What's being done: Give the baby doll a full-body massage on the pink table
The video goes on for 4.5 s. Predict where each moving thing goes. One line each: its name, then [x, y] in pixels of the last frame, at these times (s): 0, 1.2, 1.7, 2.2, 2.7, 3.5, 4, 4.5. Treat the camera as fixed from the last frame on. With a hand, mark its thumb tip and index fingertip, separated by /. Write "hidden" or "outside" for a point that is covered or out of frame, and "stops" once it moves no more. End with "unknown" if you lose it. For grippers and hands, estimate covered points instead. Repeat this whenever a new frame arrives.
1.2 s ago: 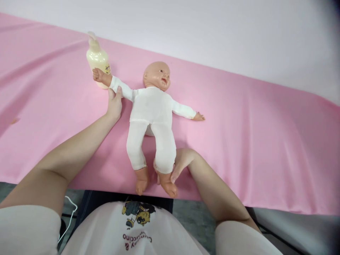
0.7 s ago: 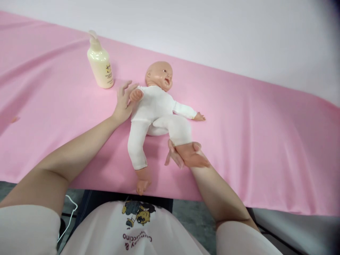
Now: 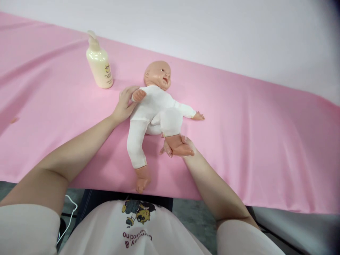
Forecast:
left hand: [139, 102]/[139, 90] [140, 101]/[142, 92] [141, 104]/[144, 95] [122, 89]/[122, 82] [133, 97]/[135, 84] [131, 95]/[131, 87] [124, 87]/[119, 83] [132, 95]/[130, 86]

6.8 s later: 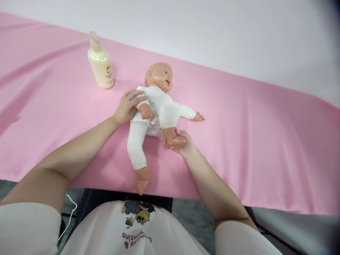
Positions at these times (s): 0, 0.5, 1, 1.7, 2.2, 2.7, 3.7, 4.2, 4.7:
left hand: [139, 104]/[147, 98] [129, 93]/[128, 88] [131, 95]/[130, 87] [140, 104]/[145, 96] [124, 88]/[123, 86] [135, 100]/[137, 90] [130, 93]/[129, 89] [119, 87]/[116, 84] [137, 102]/[135, 91]
right hand: [174, 129]/[164, 135] [180, 175]/[162, 171] [191, 178]/[164, 172] [178, 137]/[160, 136] [172, 181]/[153, 171] [180, 150]/[160, 151] [168, 172]/[156, 164] unknown

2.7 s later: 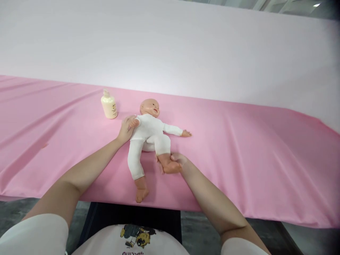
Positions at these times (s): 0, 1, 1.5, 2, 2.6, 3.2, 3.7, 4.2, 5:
left hand: [134, 124]/[136, 118] [131, 120]/[130, 118] [123, 117]/[120, 115] [136, 126]/[135, 119] [125, 116]/[123, 113] [126, 123]/[132, 125] [133, 145]/[137, 155] [141, 193]/[145, 186] [143, 146]/[145, 155]
right hand: [170, 158]/[156, 162] [163, 179]/[155, 175] unknown

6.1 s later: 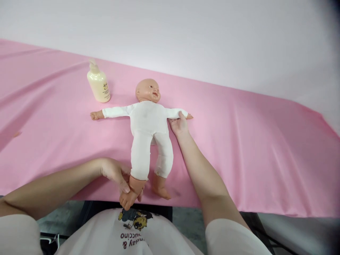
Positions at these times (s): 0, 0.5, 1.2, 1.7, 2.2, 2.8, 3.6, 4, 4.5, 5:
right hand: [179, 111]/[176, 110] [173, 111]/[175, 107] [159, 120]/[159, 112] [181, 111]/[177, 109] unknown

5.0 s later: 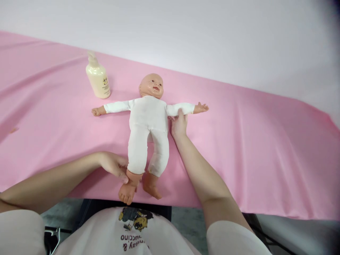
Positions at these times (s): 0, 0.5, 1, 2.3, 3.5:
left hand: [125, 189]/[136, 192] [121, 178]/[133, 188] [125, 128]/[138, 139] unknown
right hand: [180, 108]/[179, 107] [182, 108]/[179, 107] [163, 116]/[162, 110] [177, 109]/[176, 107] [179, 108]/[176, 107]

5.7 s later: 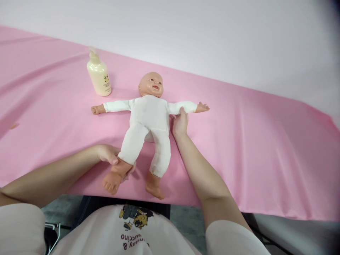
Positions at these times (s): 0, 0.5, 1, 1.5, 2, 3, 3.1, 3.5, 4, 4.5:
left hand: [114, 162]/[127, 170] [120, 123]/[132, 144] [123, 128]/[134, 148] [119, 181]/[134, 186] [119, 154]/[131, 168] [124, 139]/[131, 149] unknown
right hand: [182, 107]/[179, 104] [165, 115]/[164, 106] [166, 114]/[170, 101] [180, 108]/[181, 105] [178, 108]/[179, 103] [168, 112]/[170, 103] [171, 111]/[174, 102] [181, 108]/[176, 106] [171, 111]/[172, 103] [166, 114]/[166, 106]

